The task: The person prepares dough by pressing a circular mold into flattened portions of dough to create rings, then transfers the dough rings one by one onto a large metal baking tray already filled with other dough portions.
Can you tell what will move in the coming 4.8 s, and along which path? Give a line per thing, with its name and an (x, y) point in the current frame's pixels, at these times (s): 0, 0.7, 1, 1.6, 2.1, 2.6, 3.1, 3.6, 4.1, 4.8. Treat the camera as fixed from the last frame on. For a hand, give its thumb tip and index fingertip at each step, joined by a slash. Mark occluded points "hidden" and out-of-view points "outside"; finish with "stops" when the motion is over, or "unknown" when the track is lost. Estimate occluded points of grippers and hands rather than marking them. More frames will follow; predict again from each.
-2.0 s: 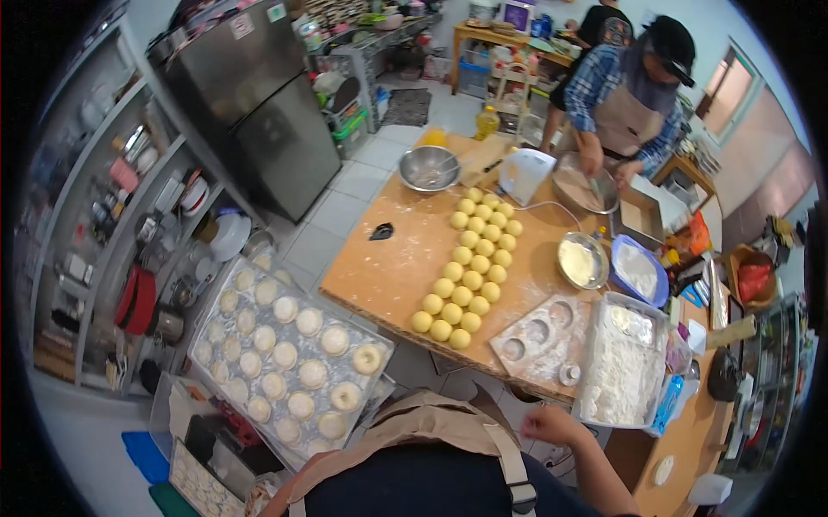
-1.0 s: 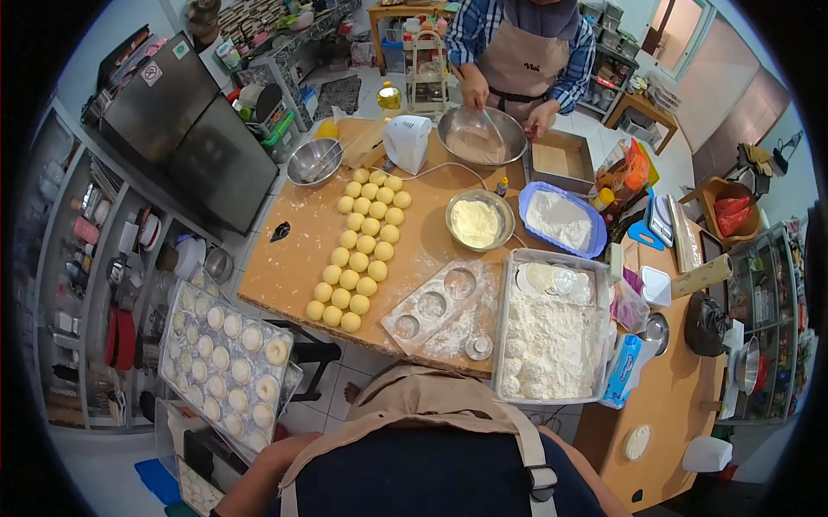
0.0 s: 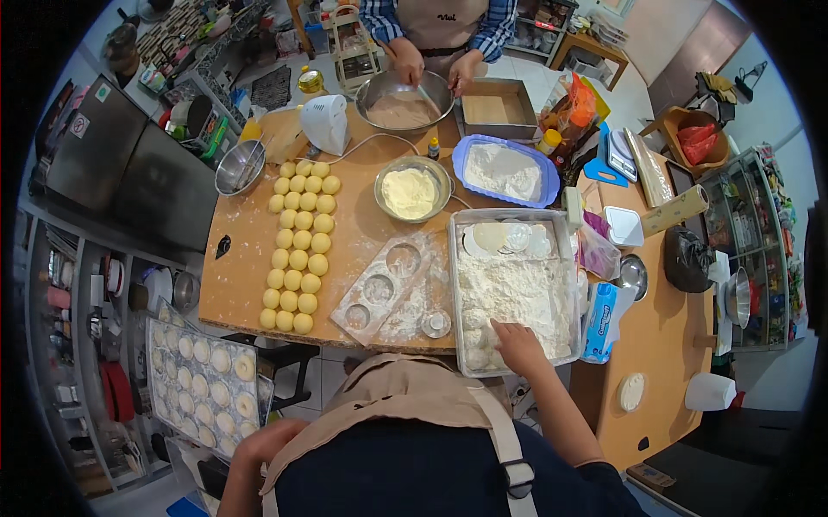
small round dough press: (436, 323) (436, 323) (436, 323) (437, 324) (439, 325) (382, 293) stops
floured dough portion: (515, 354) (526, 339) (538, 345) (389, 293) stops
left hand: (310, 447)/(316, 437) (346, 344)/(336, 318) (381, 345)/(368, 298) (368, 344)/(369, 296) (371, 340)/(371, 289) stops
right hand: (499, 345)/(494, 326) (518, 351)/(527, 330) (532, 354)/(539, 337) (392, 301)/(392, 283) (443, 333)/(443, 319) (397, 302)/(395, 288) (398, 305)/(394, 294) (397, 300)/(393, 288) (399, 304)/(395, 294) (396, 299)/(393, 297)

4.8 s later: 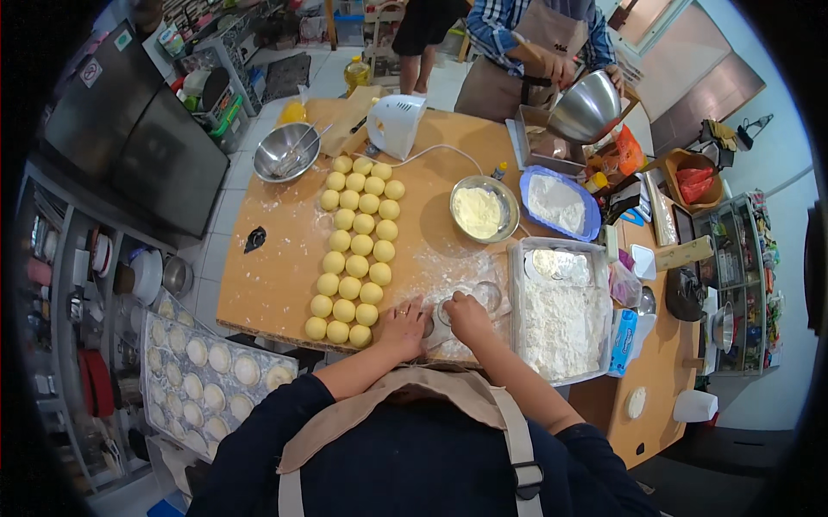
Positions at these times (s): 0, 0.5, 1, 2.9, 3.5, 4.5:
small round dough press: (450, 311) (484, 305) (506, 326) (457, 300) (450, 310) (449, 312)
right hand: (454, 314)/(450, 312) (484, 314)/(484, 298) (503, 330)/(509, 318) (462, 308)/(459, 297) (454, 321)/(450, 311) (454, 316)/(450, 310)

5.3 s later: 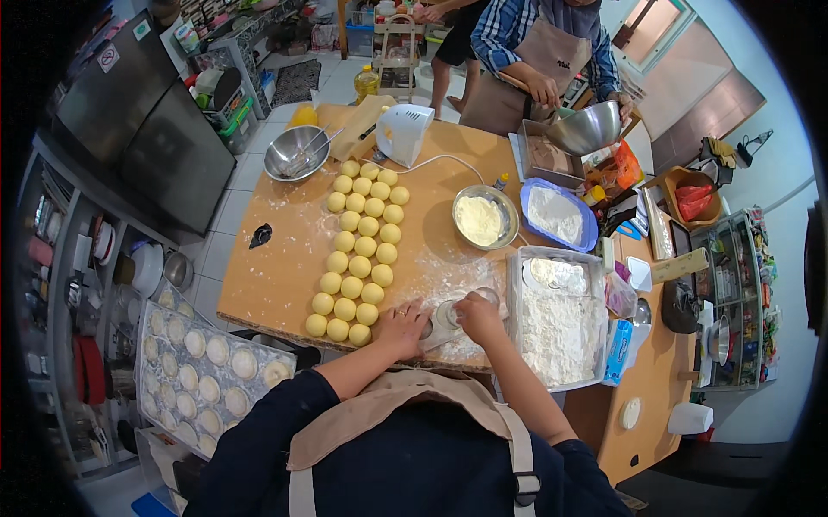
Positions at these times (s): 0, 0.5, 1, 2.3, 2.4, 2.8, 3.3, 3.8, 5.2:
clear plastic three-hole mold: (452, 315) (452, 315) (449, 312) (450, 315) (450, 314) (425, 284) (393, 297) (432, 309) (440, 310)
small round dough press: (457, 313) (447, 315) (456, 306) (484, 347) stops
floured dough portion: (449, 317) (449, 317) (449, 317) (449, 317) (449, 317) (449, 317) (447, 319) (486, 311) (199, 428)
left hand: (423, 356)/(429, 306) (421, 355)/(428, 307) (421, 356)/(427, 306) (426, 355)/(430, 306) (425, 355)/(430, 307) (413, 343)/(399, 296) (400, 354)/(370, 315) (431, 354)/(411, 317) (196, 424)/(192, 418)
right hand: (459, 322)/(457, 309) (452, 319)/(448, 314) (460, 312)/(456, 304) (485, 353)/(483, 342) (485, 355)/(483, 342) (470, 329)/(468, 313) (451, 325)/(448, 315) (488, 314)/(479, 301) (392, 362)/(393, 343)

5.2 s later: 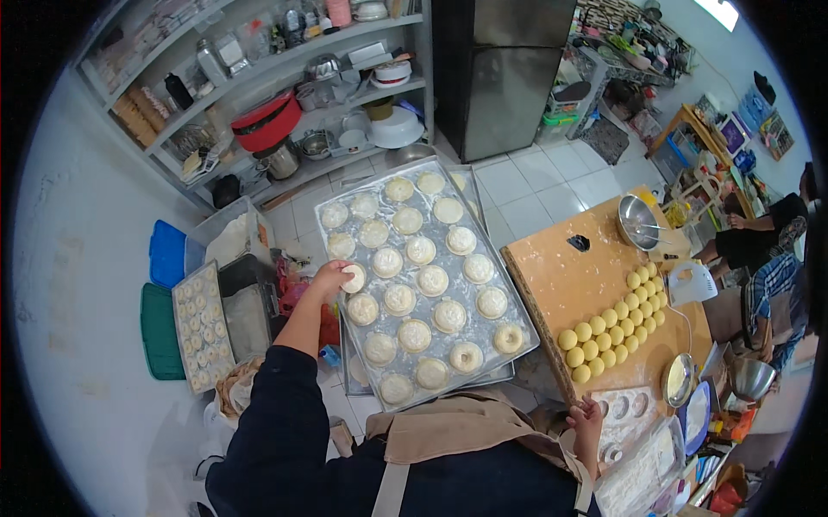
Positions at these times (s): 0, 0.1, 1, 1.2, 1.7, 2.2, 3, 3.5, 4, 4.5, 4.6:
floured dough portion: hidden hidden hidden hidden hidden hidden (617, 503) (611, 511) (637, 431) (622, 407) (622, 407)
right hand: (574, 408)/(583, 397) (574, 412)/(583, 401) (572, 419)/(583, 407) (570, 424)/(580, 412) (594, 436)/(605, 428) (602, 493)/(602, 488) (599, 499)/(614, 491) (596, 513)/(608, 505) (626, 430)/(628, 421) (615, 427)/(624, 420) (603, 446)/(612, 438)

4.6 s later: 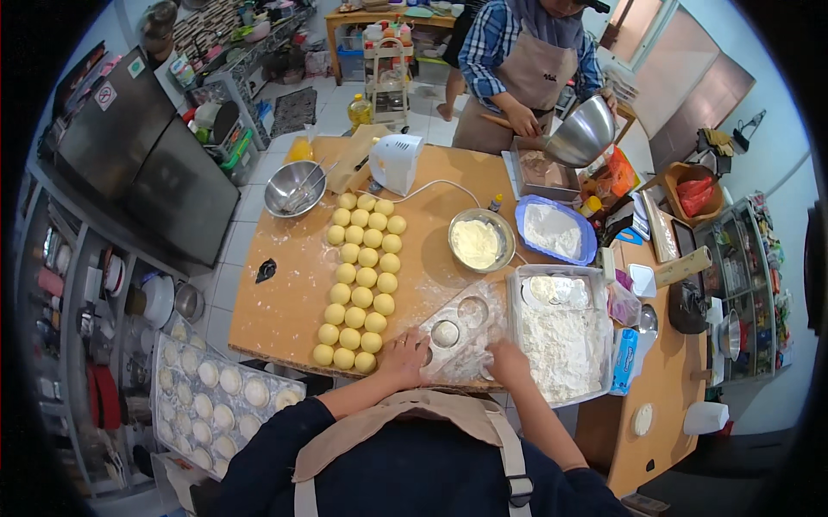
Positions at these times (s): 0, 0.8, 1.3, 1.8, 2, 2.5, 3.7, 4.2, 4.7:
small round dough press: (490, 367) (446, 333) (448, 334) (450, 321) (456, 327) (448, 331) stops
right hand: (486, 363)/(487, 348) (457, 336)/(450, 333) (454, 338)/(449, 332) (460, 324)/(455, 317) (464, 330)/(459, 322) (455, 335)/(450, 333) stops

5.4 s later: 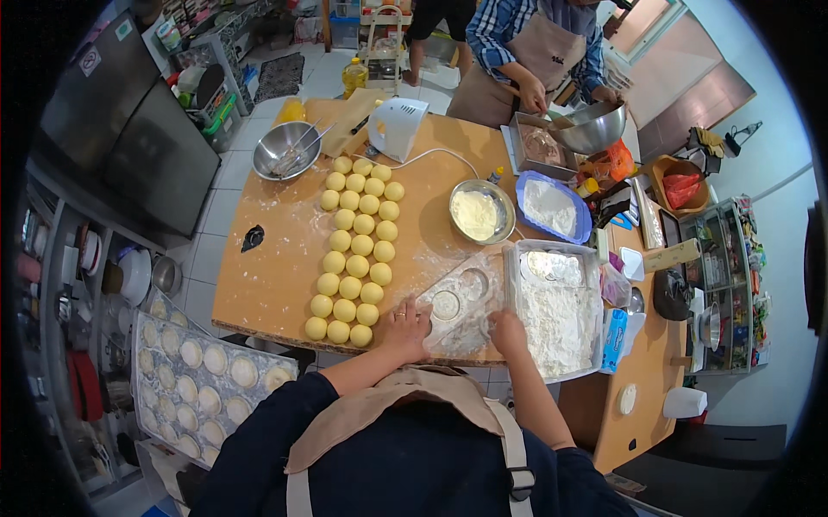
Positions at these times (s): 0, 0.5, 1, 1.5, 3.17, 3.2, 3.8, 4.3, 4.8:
clear plastic three-hole mold: (446, 305) (441, 298) (378, 281) (418, 301) (450, 299) stops
floured dough portion: (445, 305) (445, 305) (432, 305) (473, 303) (183, 336) (184, 335) (186, 333) (183, 336) (179, 339)
left hand: (428, 355)/(427, 306) (423, 352)/(418, 305) (385, 349)/(359, 309) (416, 355)/(398, 313) (175, 332)/(175, 329) (175, 332)/(175, 328) (180, 331)/(177, 331) (196, 348)/(176, 329) (194, 349)/(173, 329)
right hand: (490, 330)/(490, 316) (500, 307)/(500, 294) (448, 308)/(439, 302) (481, 308)/(479, 293) (467, 343)/(481, 320) (470, 346)/(484, 324) (463, 345)/(478, 322) (469, 346)/(484, 323) (473, 347)/(486, 326)

